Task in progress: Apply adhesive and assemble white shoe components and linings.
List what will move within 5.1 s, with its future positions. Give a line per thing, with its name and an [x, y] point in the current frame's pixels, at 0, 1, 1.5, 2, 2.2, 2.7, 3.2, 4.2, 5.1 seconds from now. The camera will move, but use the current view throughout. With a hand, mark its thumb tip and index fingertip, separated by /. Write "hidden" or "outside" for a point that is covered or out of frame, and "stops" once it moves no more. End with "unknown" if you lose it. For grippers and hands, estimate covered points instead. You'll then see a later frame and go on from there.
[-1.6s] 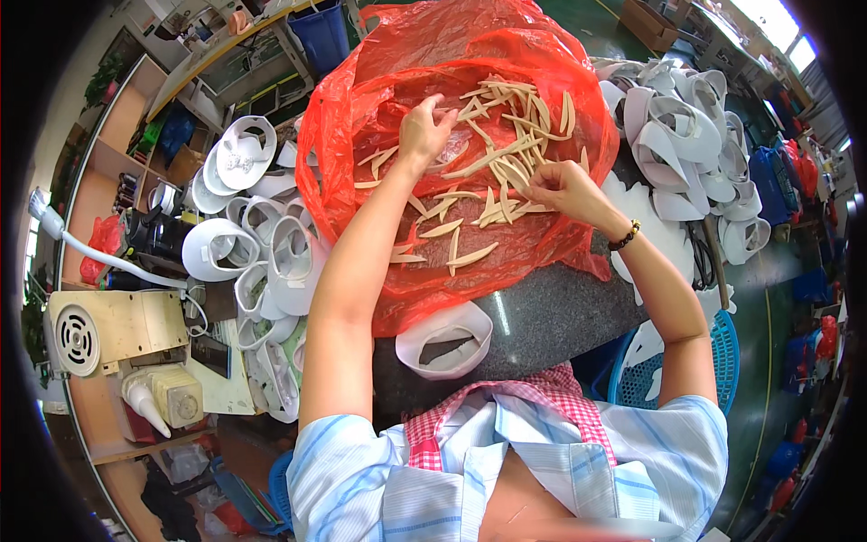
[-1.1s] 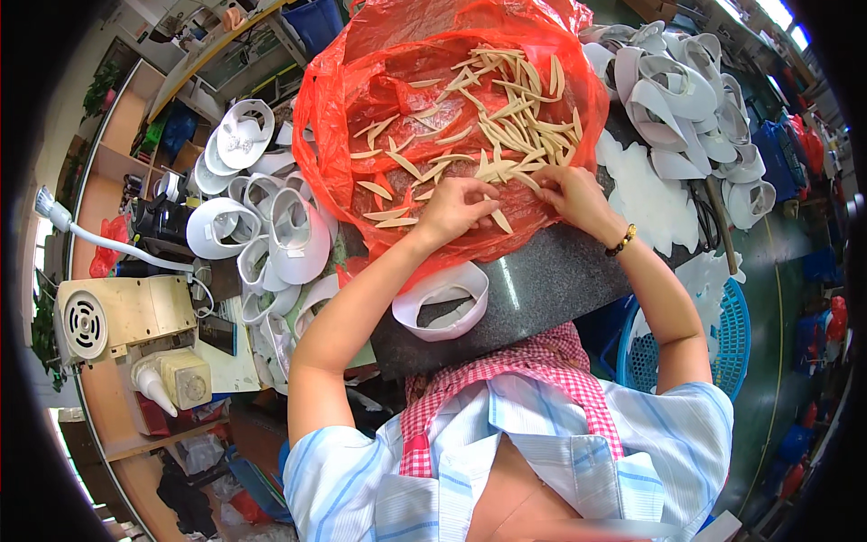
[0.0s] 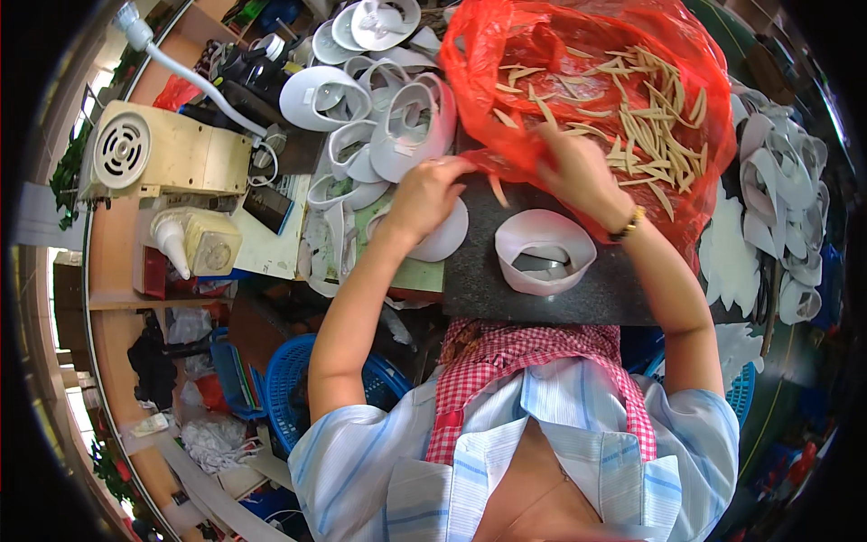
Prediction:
white shoe upper with beaded ornament: [545, 252] [545, 252] [545, 252] [545, 252] [545, 252] [545, 252] [545, 252] [534, 261] [547, 270]
red plastic bag of beige strips: [589, 115] [589, 78] [591, 110] stops
beige leaf-shaped foam strip: [499, 191] [528, 194] hidden hidden hidden [653, 190] [640, 207] [602, 252] [542, 299]
left hand: [462, 183]/[472, 165] [531, 163]/[528, 147] [530, 125]/[530, 110] [548, 130]/[548, 118] [551, 132]/[551, 120] [597, 177]/[602, 159] [572, 198]/[575, 178] [522, 305]/[530, 292] [529, 324]/[533, 298]
right hand: [543, 162]/[532, 135] [593, 174]/[577, 146] [580, 102]/[582, 103] [598, 84]/[603, 83] [601, 81]/[606, 75] [680, 197]/[683, 187] [717, 215]/[720, 215] [595, 269]/[588, 245] [560, 298]/[560, 292]

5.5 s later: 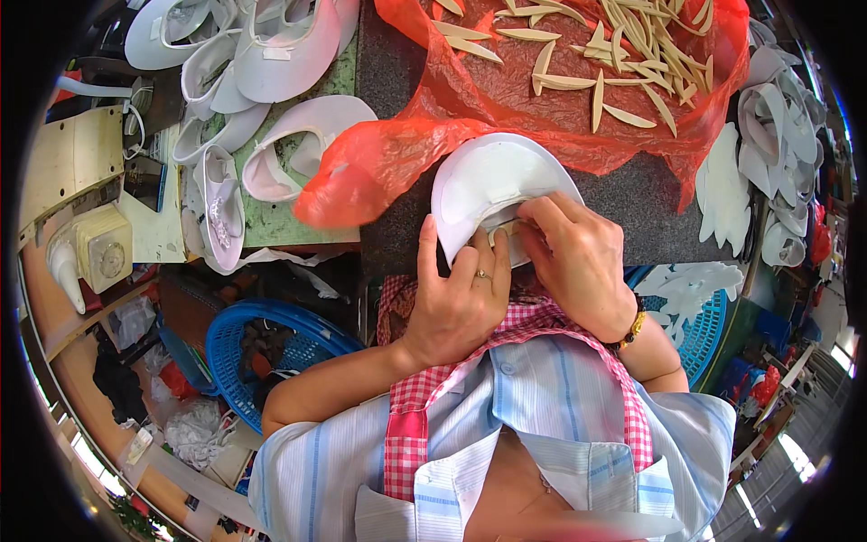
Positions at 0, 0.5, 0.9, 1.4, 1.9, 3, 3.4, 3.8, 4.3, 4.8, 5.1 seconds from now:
white shoe upper with beaded ornament: [504, 195] [500, 203] [502, 203] [545, 207] [527, 176] [411, 197] [417, 226] [431, 253] [404, 255] [420, 267] [474, 271]
left hand: [490, 273]/[493, 234] [483, 277]/[484, 247] [484, 278]/[483, 257] [501, 264]/[498, 241] [534, 283]/[535, 236] [400, 320]/[382, 212] [411, 319]/[390, 233] [424, 321]/[410, 273] [410, 322]/[388, 262] [389, 319]/[375, 268] [441, 283]/[427, 232]
right hand: [531, 233]/[532, 218] [525, 268]/[511, 232] [522, 272]/[509, 237] [565, 260]/[550, 232] [615, 248]/[601, 214] [474, 310]/[488, 290] [463, 329]/[476, 309] [464, 308]/[455, 292] [445, 317]/[438, 289] [458, 342]/[457, 317] [466, 243]/[464, 205]

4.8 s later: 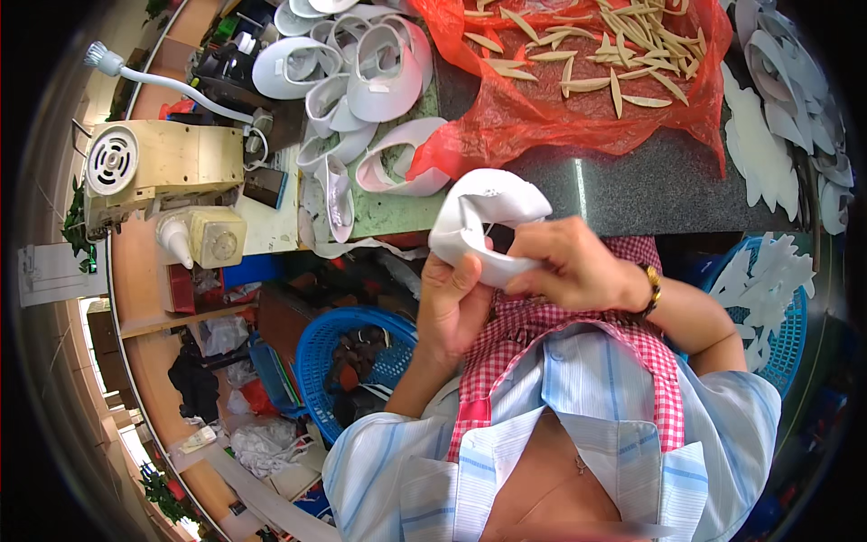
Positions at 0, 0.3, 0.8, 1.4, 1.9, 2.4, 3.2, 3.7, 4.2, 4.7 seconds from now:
white shoe upper with beaded ornament: [489, 226] [536, 237] [500, 195] [496, 198] [498, 197] [495, 188] [496, 190] [498, 192] [499, 194] [491, 200]
left hand: [462, 258]/[454, 225] [506, 238]/[493, 199] [496, 220]/[482, 183] [489, 182]/[490, 163] [491, 183]/[493, 161] [510, 237]/[498, 189] [503, 243]/[502, 217] [481, 243]/[483, 219] [466, 241]/[466, 213] [464, 255]/[463, 223]
right hand: [518, 280]/[517, 258] [508, 176]/[510, 164] [526, 213]/[526, 208] [510, 197]/[525, 188] [511, 191]/[523, 182] [534, 176]/[547, 178] [543, 193]/[542, 171] [522, 229]/[522, 220] [528, 260]/[508, 230] [518, 261]/[504, 240]

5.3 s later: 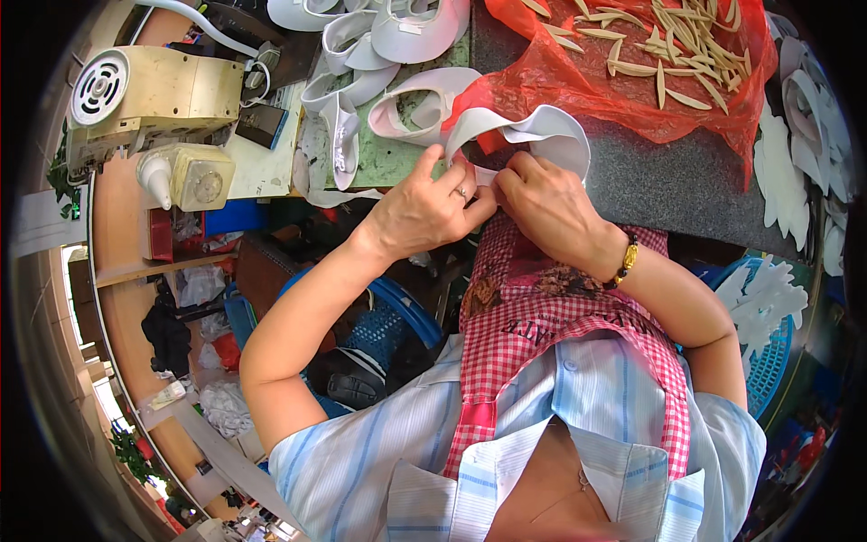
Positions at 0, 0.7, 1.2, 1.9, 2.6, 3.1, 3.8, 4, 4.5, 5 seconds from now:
white shoe upper with beaded ornament: [519, 149] [511, 165] [509, 168] [529, 173] [478, 199] [552, 142] [560, 168] [571, 174] [561, 170] [573, 168]
left hand: [463, 202]/[474, 186] [458, 226]/[470, 192] [464, 222]/[466, 193] [465, 205]/[467, 187] [529, 225]/[530, 207] [541, 194]/[543, 184] [554, 223]/[546, 201] [547, 222]/[542, 202] [541, 230]/[545, 205] [556, 234]/[563, 199]
right hand: [510, 200]/[515, 192] [499, 206]/[498, 190] [504, 210]/[493, 188] [551, 153]/[547, 123] [518, 200]/[501, 182] [599, 189]/[589, 170] [599, 190]/[591, 173] [600, 206]/[594, 190] [589, 213]/[568, 187] [594, 207]/[581, 180]

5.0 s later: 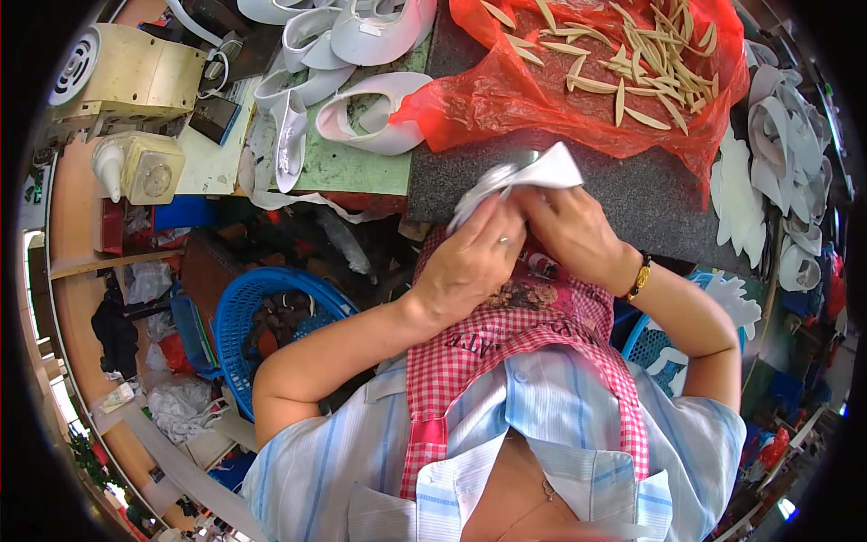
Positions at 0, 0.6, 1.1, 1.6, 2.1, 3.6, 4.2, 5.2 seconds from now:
white shoe upper with beaded ornament: [519, 180] [497, 150] [500, 144] [511, 160] [543, 152] [526, 165] [552, 139] [544, 143]
left hand: [497, 246]/[506, 211] [508, 220]/[521, 186] [515, 206]/[520, 179] [510, 210]/[517, 180] [505, 216]/[508, 189] [498, 228]/[512, 193] [519, 210]/[526, 188] [523, 201]/[526, 196]
right hand: [538, 220]/[527, 193] [556, 180]/[551, 167] [558, 176]/[541, 156] [558, 202]/[549, 183] [575, 191]/[564, 170] [567, 207]/[554, 186] [581, 199]/[572, 182] [571, 201]/[571, 192]

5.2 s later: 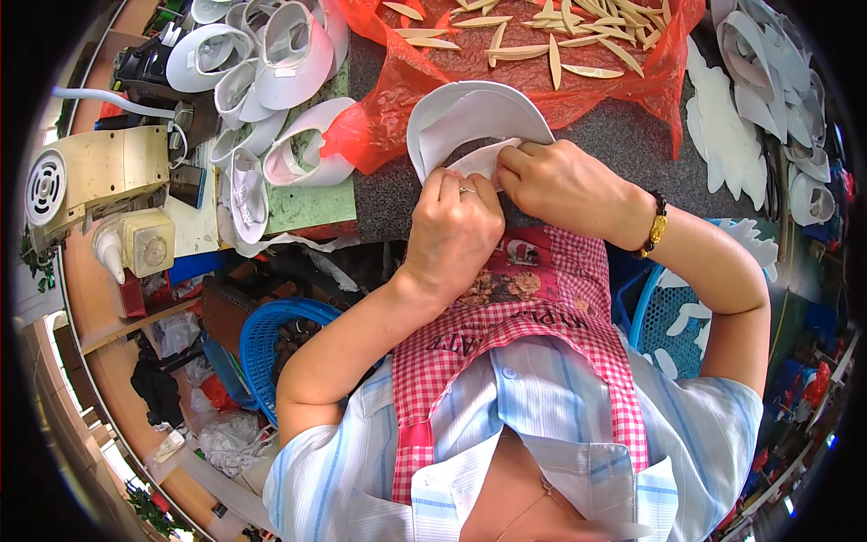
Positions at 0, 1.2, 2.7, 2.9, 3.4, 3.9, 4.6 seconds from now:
white shoe upper with beaded ornament: [477, 133] [494, 138] [439, 149] [480, 104] [481, 161] [492, 137] [428, 166]
left hand: [469, 198]/[470, 194] [472, 216]/[466, 199] [367, 145]/[398, 147] [443, 163]/[422, 128] [485, 224]/[476, 212] [500, 231]/[481, 223] [423, 219]/[396, 159]
right hand: [522, 186]/[520, 175] [536, 197]/[528, 169] [531, 140]/[505, 102] [507, 143]/[484, 126] [508, 140]/[488, 148] [509, 203]/[492, 165] [502, 209]/[475, 179]

